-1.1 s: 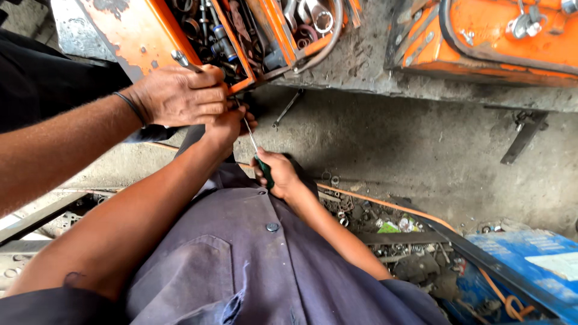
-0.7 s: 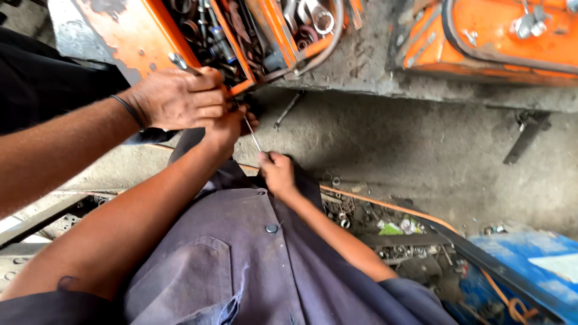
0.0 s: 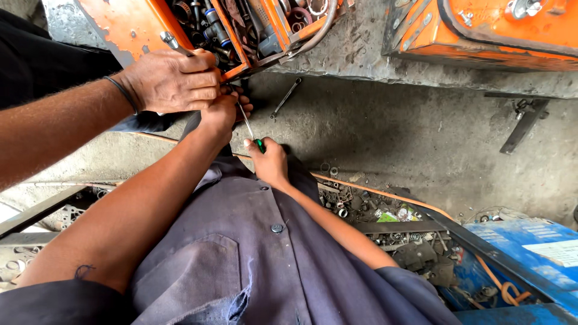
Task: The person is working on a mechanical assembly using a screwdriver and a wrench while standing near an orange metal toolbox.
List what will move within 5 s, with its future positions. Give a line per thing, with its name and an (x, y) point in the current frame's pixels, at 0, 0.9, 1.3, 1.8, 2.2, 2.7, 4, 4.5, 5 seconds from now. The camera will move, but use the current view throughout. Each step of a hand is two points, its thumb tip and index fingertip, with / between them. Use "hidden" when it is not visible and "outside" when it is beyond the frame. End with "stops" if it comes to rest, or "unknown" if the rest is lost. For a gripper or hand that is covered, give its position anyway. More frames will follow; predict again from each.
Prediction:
right hand: (246, 140)/(259, 153) (254, 137)/(254, 150) (255, 139)/(265, 147) (250, 141)/(258, 149) (256, 139)/(258, 151) (250, 142)/(261, 146) (259, 133)/(256, 148) (259, 135)/(254, 150) (251, 137)/(261, 146)

